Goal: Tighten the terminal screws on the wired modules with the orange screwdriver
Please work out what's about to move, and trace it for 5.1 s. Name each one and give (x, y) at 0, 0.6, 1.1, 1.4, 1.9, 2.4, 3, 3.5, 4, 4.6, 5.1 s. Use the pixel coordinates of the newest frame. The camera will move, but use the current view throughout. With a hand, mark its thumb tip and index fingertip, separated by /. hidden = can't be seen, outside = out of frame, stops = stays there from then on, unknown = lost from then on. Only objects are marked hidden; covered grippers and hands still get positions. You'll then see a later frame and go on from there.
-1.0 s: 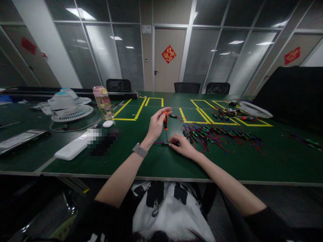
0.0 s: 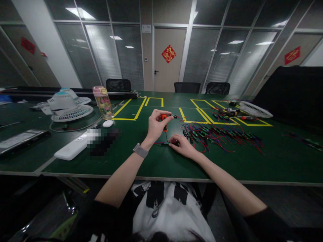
left hand: (173, 117)/(171, 114) (173, 117)/(172, 113) (169, 113)/(172, 110) (168, 113)/(172, 112) (171, 115)/(172, 111) (171, 115)/(170, 112) (168, 114)/(170, 108) (167, 113)/(171, 107) (168, 114)/(173, 111) (171, 115)/(171, 111) (171, 115)/(172, 109)

